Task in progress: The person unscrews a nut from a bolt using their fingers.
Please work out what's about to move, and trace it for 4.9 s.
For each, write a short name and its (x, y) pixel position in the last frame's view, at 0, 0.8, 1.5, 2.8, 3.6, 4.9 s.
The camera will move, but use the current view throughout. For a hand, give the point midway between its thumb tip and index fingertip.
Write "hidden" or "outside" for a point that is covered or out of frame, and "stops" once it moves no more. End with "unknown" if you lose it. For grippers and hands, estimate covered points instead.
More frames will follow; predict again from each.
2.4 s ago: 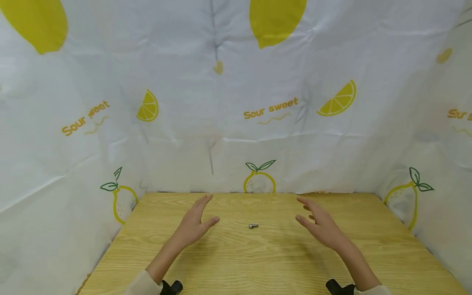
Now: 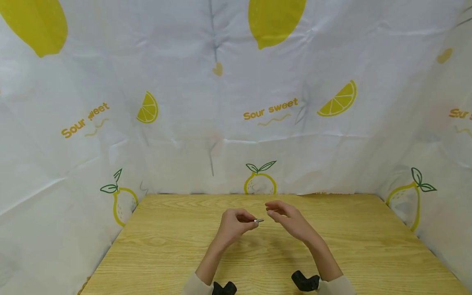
right hand: (272, 209) (264, 221) (263, 219) (262, 220) (263, 216) (264, 216)

